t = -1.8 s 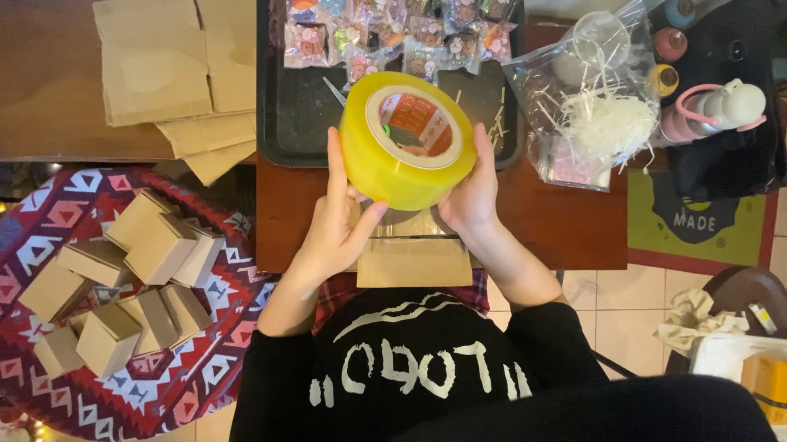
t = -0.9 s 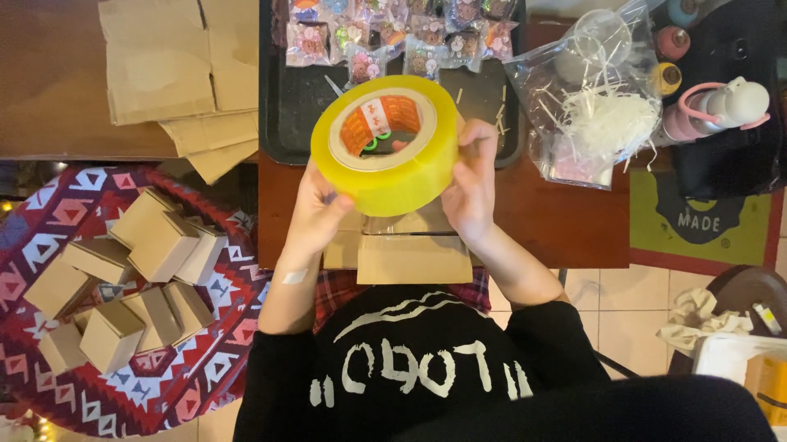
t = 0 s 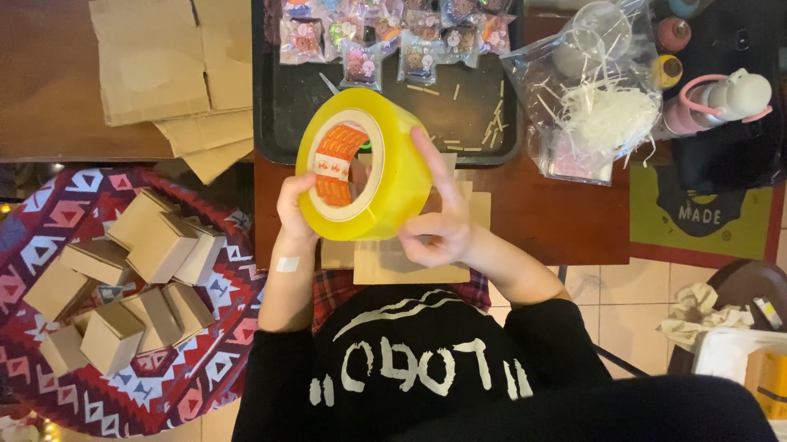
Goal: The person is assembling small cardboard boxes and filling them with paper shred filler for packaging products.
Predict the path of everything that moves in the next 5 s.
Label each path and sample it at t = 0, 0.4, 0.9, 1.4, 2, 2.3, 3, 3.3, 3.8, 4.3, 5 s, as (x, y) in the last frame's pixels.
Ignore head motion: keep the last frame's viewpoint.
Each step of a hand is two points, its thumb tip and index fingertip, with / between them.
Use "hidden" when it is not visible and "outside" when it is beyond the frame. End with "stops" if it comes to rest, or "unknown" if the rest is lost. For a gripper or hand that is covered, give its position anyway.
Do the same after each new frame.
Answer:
yellow packing tape roll: (363, 165) (355, 176) (392, 210) (416, 219) (440, 236) (449, 233) (443, 228) (440, 236) (436, 230) (426, 227) (409, 224)
left hand: (305, 176)/(336, 159) (320, 195)/(318, 116) (375, 238)/(361, 193) (398, 254)/(359, 177) (430, 259)/(439, 210) (436, 256)/(450, 205) (444, 259)/(458, 197) (453, 270)/(489, 227) (439, 265)/(465, 220) (430, 254)/(450, 217) (401, 247)/(404, 206)
right hand: (398, 228)/(402, 230) (406, 232)/(415, 208) (422, 220)/(447, 193) (471, 228)/(469, 197) (459, 271)/(456, 228) (466, 264)/(468, 220) (449, 249)/(485, 202) (434, 265)/(469, 204) (431, 256)/(470, 206) (424, 257)/(462, 204) (412, 245)/(446, 204)

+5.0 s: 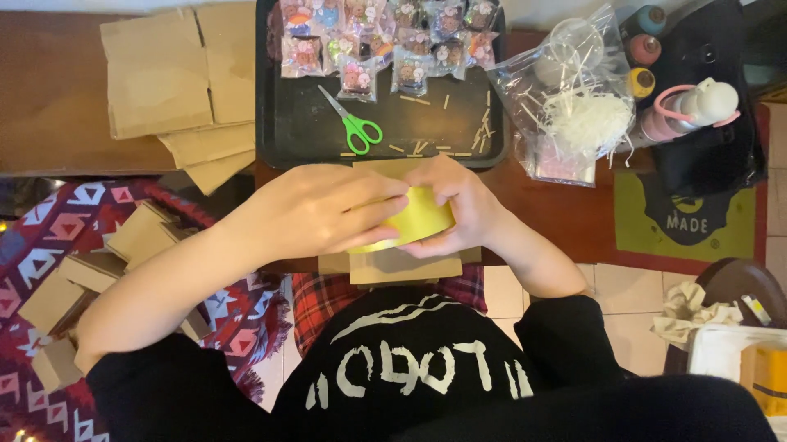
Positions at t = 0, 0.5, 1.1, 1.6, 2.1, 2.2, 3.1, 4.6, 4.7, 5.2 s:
yellow packing tape roll: (400, 219) (407, 219) (406, 218) (420, 215) (413, 215) (413, 218) (414, 212) (388, 185) (391, 184) (355, 185)
left hand: (392, 238)/(394, 198) (371, 232)/(389, 207) (369, 231)/(393, 201) (405, 210)/(452, 190) (391, 223)/(407, 213) (390, 215)/(404, 202) (391, 226)/(404, 216) (405, 227)/(410, 212) (405, 234)/(414, 208) (384, 228)/(382, 211)
right hand: (405, 242)/(435, 199) (405, 247)/(439, 209) (412, 247)/(443, 207) (422, 240)/(437, 193) (418, 242)/(447, 197) (418, 241)/(446, 193) (416, 241)/(444, 193) (437, 203)/(471, 186) (443, 198)/(476, 180) (428, 185)/(447, 152)

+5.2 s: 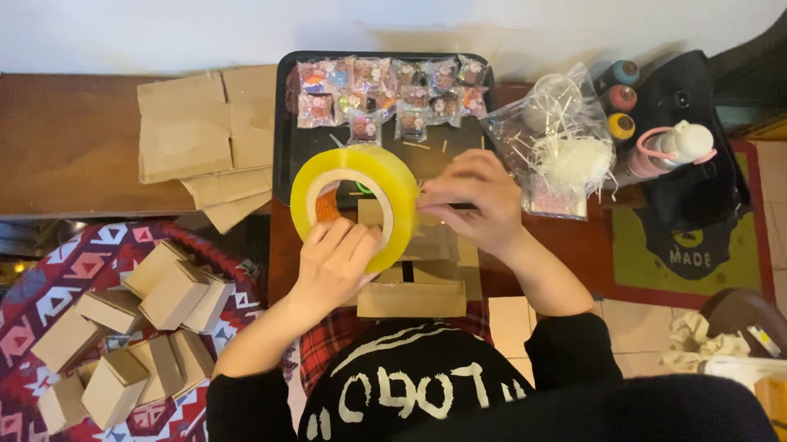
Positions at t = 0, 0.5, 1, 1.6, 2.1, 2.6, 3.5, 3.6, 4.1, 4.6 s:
yellow packing tape roll: (354, 209) (339, 209) (318, 210) (211, 172) (295, 193) (347, 193) (326, 195) (327, 196) (322, 190) (313, 186)
left hand: (381, 249)/(379, 232) (386, 247)/(359, 234) (364, 247)/(343, 227) (276, 205)/(228, 184) (321, 240)/(287, 205) (367, 255)/(338, 222) (351, 248)/(320, 218) (354, 248)/(323, 218) (371, 229)/(338, 212) (355, 219)/(346, 204)
right hand: (421, 208)/(436, 177) (403, 205)/(408, 197) (383, 203)/(382, 195) (429, 213)/(426, 216) (420, 145)/(418, 138) (416, 155)/(419, 148) (409, 151)/(411, 127) (408, 152)/(407, 133) (370, 227)/(371, 177) (355, 220)/(376, 170)

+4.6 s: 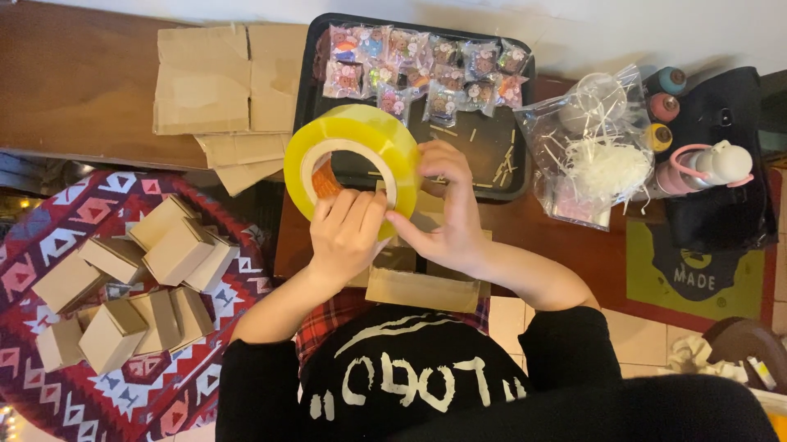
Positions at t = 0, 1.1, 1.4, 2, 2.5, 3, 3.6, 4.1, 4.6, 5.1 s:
yellow packing tape roll: (352, 172) (356, 179) (351, 178) (340, 182) (343, 187) (359, 190) (343, 232) (336, 294) (341, 258) (367, 237)
left hand: (387, 211)/(382, 195) (404, 217)/(379, 201) (404, 219)/(372, 200) (381, 233)/(350, 202) (384, 234)/(347, 210) (396, 239)/(363, 204) (341, 217)/(309, 202) (328, 315)/(308, 270) (328, 270)/(318, 229) (348, 252)/(374, 199)
right hand: (390, 214)/(423, 166) (415, 188)/(417, 176) (412, 185)/(415, 174) (396, 198)/(398, 145) (386, 179)/(388, 163) (390, 180)/(394, 168) (414, 195)/(422, 192) (461, 272)/(457, 275) (448, 239)/(454, 238) (469, 233)/(470, 236)

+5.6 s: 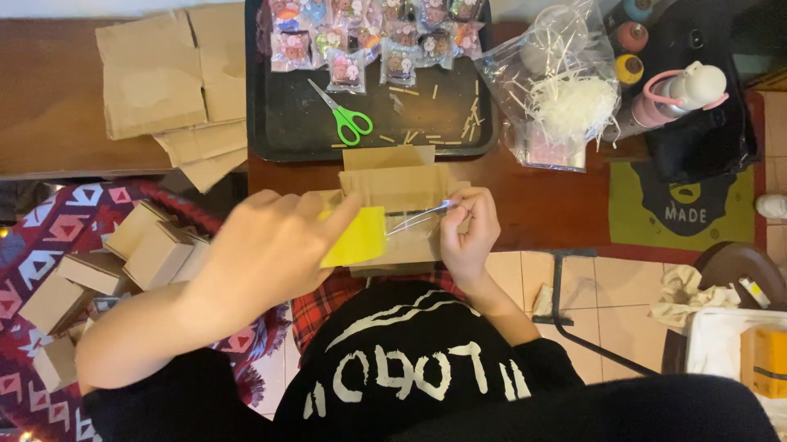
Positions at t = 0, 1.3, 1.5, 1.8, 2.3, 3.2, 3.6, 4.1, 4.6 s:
yellow packing tape roll: (334, 237) (352, 218) (352, 221) (361, 220) (364, 219) (283, 241) (262, 233) (237, 234) (241, 234)
small cardboard box with flaps: (395, 216) (399, 211) (402, 212) (397, 217) (389, 219) (368, 222) (361, 224) (351, 230) (342, 236)
left hand: (320, 248)/(348, 191) (383, 231)/(400, 177) (399, 248)/(402, 183) (404, 243)/(410, 175) (343, 233)/(335, 186) (247, 257)/(280, 209) (242, 243)/(276, 206) (247, 238)/(275, 207) (303, 248)/(283, 214)
right hand: (456, 208)/(457, 210) (508, 201)/(500, 212) (472, 206)/(465, 215) (441, 211)/(447, 207) (401, 270)/(431, 177) (392, 273)/(413, 186) (392, 275)/(410, 189) (403, 275)/(415, 189) (361, 294)/(327, 228)

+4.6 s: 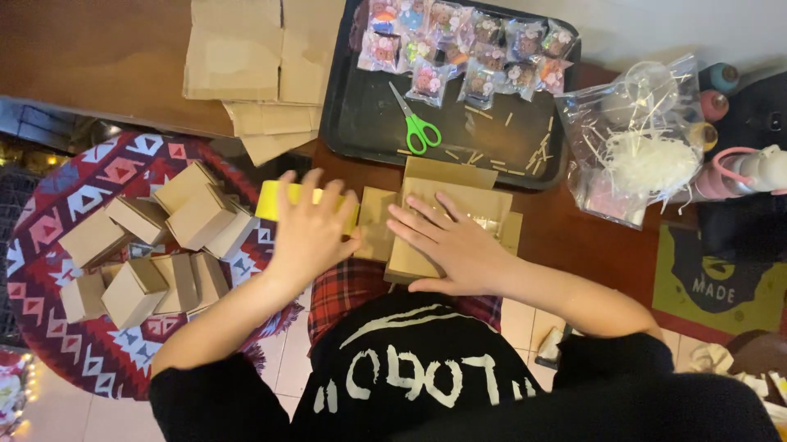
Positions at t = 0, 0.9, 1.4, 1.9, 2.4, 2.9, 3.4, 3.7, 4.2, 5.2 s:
yellow packing tape roll: (307, 206) (290, 194) (287, 197) (286, 199) (282, 200) (281, 201) (278, 199) (275, 200) (274, 204) (253, 198)
green-handled scissors: (416, 123) (429, 131) (390, 144) (396, 184) (390, 176) (394, 176) (396, 147) (366, 172) (352, 195) (404, 208)
small cardboard box with flaps: (445, 231) (380, 249) stops
left hand: (359, 234)/(351, 197) (346, 202)/(339, 186) (351, 205)/(342, 189) (350, 217)/(345, 193) (345, 224)/(335, 203) (345, 220)/(342, 194) (340, 214)/(335, 195) (335, 210)/(330, 191) (336, 216)/(330, 199) (313, 188)/(307, 173)
right hand: (408, 291)/(391, 221) (448, 129)/(443, 115) (383, 167)/(382, 141) (408, 211)/(394, 172) (407, 176)/(395, 177) (416, 177)/(404, 175) (394, 172)/(397, 149) (362, 199)/(362, 168) (352, 224)/(352, 192) (391, 236)/(398, 211)

